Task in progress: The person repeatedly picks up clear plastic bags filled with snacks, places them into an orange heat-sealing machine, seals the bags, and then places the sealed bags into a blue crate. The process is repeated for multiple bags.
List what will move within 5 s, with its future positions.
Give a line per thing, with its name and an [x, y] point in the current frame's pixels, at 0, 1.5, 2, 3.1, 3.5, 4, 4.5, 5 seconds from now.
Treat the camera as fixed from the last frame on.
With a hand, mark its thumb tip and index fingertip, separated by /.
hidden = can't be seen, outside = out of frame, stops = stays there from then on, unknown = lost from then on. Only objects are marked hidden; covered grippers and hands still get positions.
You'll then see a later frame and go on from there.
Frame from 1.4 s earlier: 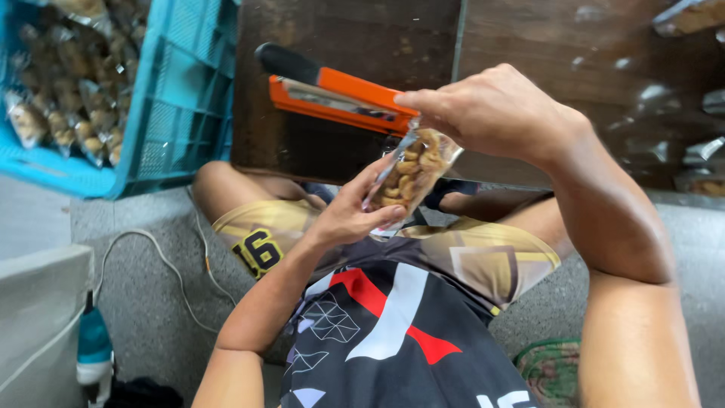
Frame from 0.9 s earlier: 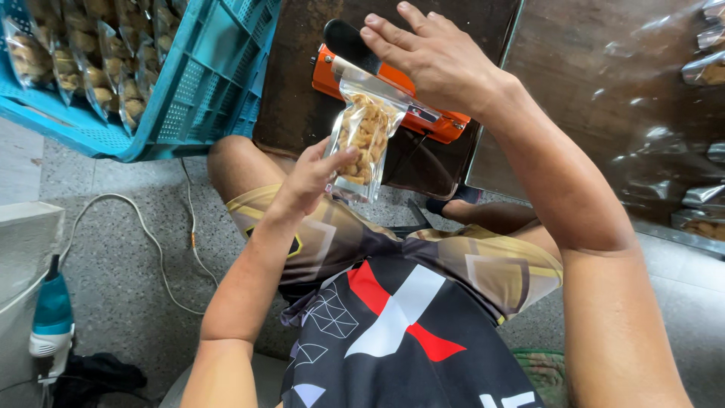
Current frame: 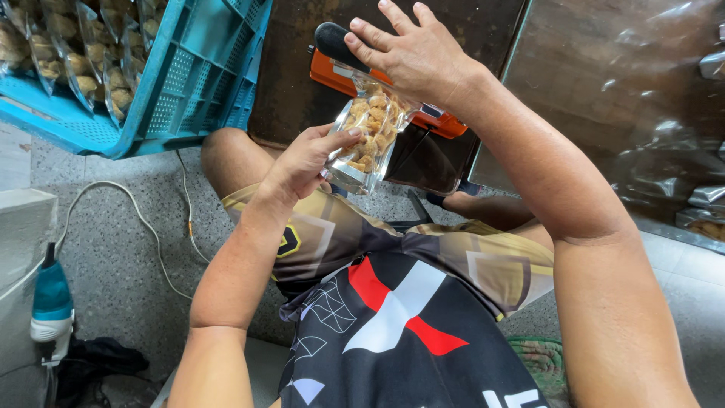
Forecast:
clear bag of snacks 1: [367, 134] [346, 159] [193, 80] outside stops
clear bag of snacks 2: hidden hidden hidden hidden hidden hidden outside [467, 192]
left hand: [356, 132]/[368, 134] [312, 166]/[335, 161] [50, 141]/[140, 81] outside [686, 42]/[690, 41] [700, 109]/[698, 91] [703, 146]/[720, 95] [443, 224]/[449, 160]
right hand: [397, 101]/[350, 40] [429, 43]/[415, 0] [307, 66]/[299, 56] [388, 70]/[363, 17] [662, 92]/[704, 37] unknown

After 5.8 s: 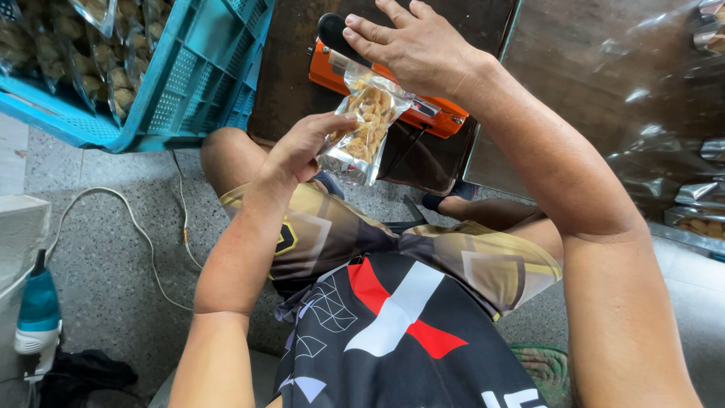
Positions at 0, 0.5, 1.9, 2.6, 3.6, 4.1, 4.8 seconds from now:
clear bag of snacks 2: [362, 127] [367, 121] [338, 154] [41, 36] [72, 31] stops
left hand: [352, 118]/[363, 120] [357, 110]/[370, 114] [312, 156]/[334, 144] [14, 38]/outside outside [687, 22]/outside outside
right hand: [389, 67]/[348, 32] [385, 88]/[348, 35] [388, 52]/[367, 6] [113, 50]/[115, 31] [237, 49]/outside [650, 39]/[652, 6] unknown

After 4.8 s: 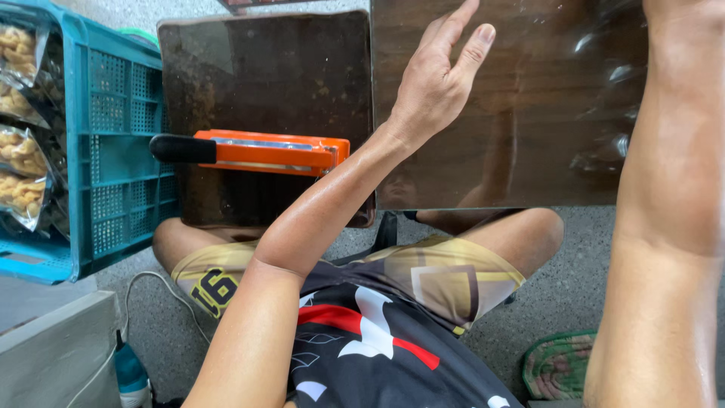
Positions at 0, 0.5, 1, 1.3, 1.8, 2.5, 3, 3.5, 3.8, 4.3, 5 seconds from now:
orange heat sealer with black-handled lever: [261, 152] [261, 152] [261, 152] [267, 141] [279, 140] [282, 139] [277, 135] [265, 128] stops
clear bag of snacks 3: hidden [404, 156] [286, 205] [277, 186] [275, 186] [281, 187] [271, 192] [261, 218] [212, 189] [39, 229] [46, 208]
left hand: [484, 38]/outside [397, 213]/[374, 124] [260, 213]/[274, 201] [250, 190]/[267, 182] [245, 181]/[267, 181] [247, 182]/[269, 177] [240, 203]/[259, 191] [197, 219]/[244, 216] [97, 236]/[171, 205] [7, 234]/outside [3, 183]/outside

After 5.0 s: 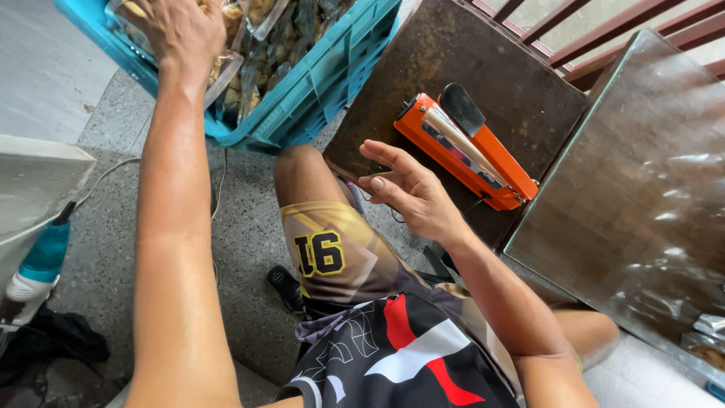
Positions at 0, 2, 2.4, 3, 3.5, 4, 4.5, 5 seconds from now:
orange heat sealer with black-handled lever: [467, 151] [467, 151] [467, 151] [478, 155] [481, 157] stops
clear bag of snacks 3: [210, 40] [222, 62] stops
clear bag of snacks 4: hidden hidden [632, 323] [453, 198] [466, 195] stops
left hand: outside outside [590, 343]/[627, 278] [445, 203]/[452, 193] [466, 181]/[474, 177] [474, 180]/[481, 175] [473, 183]/[480, 177] [471, 183]/[475, 177]

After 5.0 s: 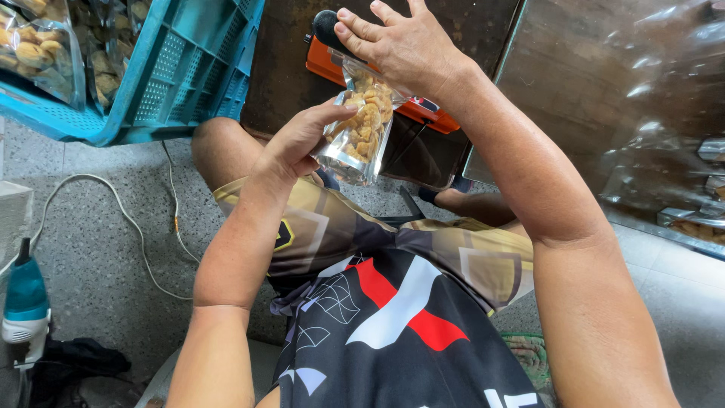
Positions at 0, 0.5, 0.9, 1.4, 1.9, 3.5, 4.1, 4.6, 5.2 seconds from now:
clear bag of snacks 4: [361, 122] [335, 143] [263, 95] outside hidden hidden hidden hidden hidden
clear bag of snacks 5: hidden hidden hidden hidden hidden hidden [424, 174] [365, 134] [372, 129]
left hand: [354, 109]/[368, 100] [317, 134]/[334, 119] [276, 120]/[272, 88] outside outside [656, 227]/outside [420, 190]/[425, 149] [362, 118]/[374, 124] [373, 107]/[384, 114]
right hand: [379, 81]/[340, 27] [409, 58]/[395, 7] [313, 148]/[315, 73] [327, 41]/outside [381, 29]/outside unknown

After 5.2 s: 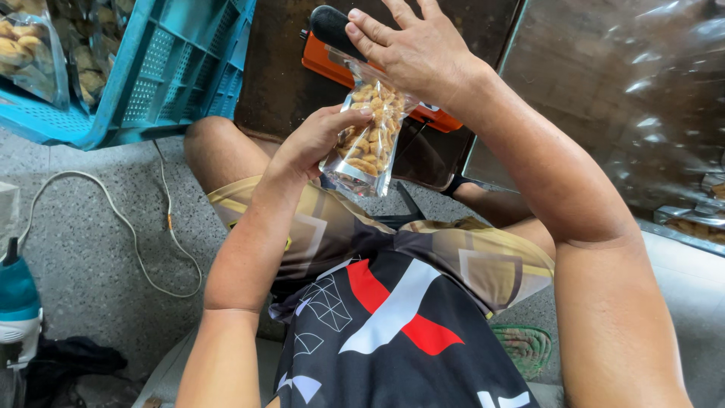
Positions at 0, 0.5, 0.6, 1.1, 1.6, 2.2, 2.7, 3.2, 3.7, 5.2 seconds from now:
clear bag of snacks 5: [367, 134] [368, 134] [368, 133] [372, 138] [356, 172] outside outside hidden hidden hidden
left hand: [368, 112]/[380, 118] [370, 110]/[384, 115] [370, 109]/[384, 115] [374, 118]/[385, 123] [343, 172]/[363, 159] outside outside [705, 157]/[701, 148] [700, 238]/[709, 210] [362, 103]/[380, 105]
right hand: [387, 87]/[351, 26] [382, 64]/[353, 20] [385, 64]/[353, 21] [370, 62]/[350, 21] [411, 98]/[401, 51] [408, 44]/outside [511, 50]/[522, 3] [693, 163]/outside outside [393, 55]/[358, 14]

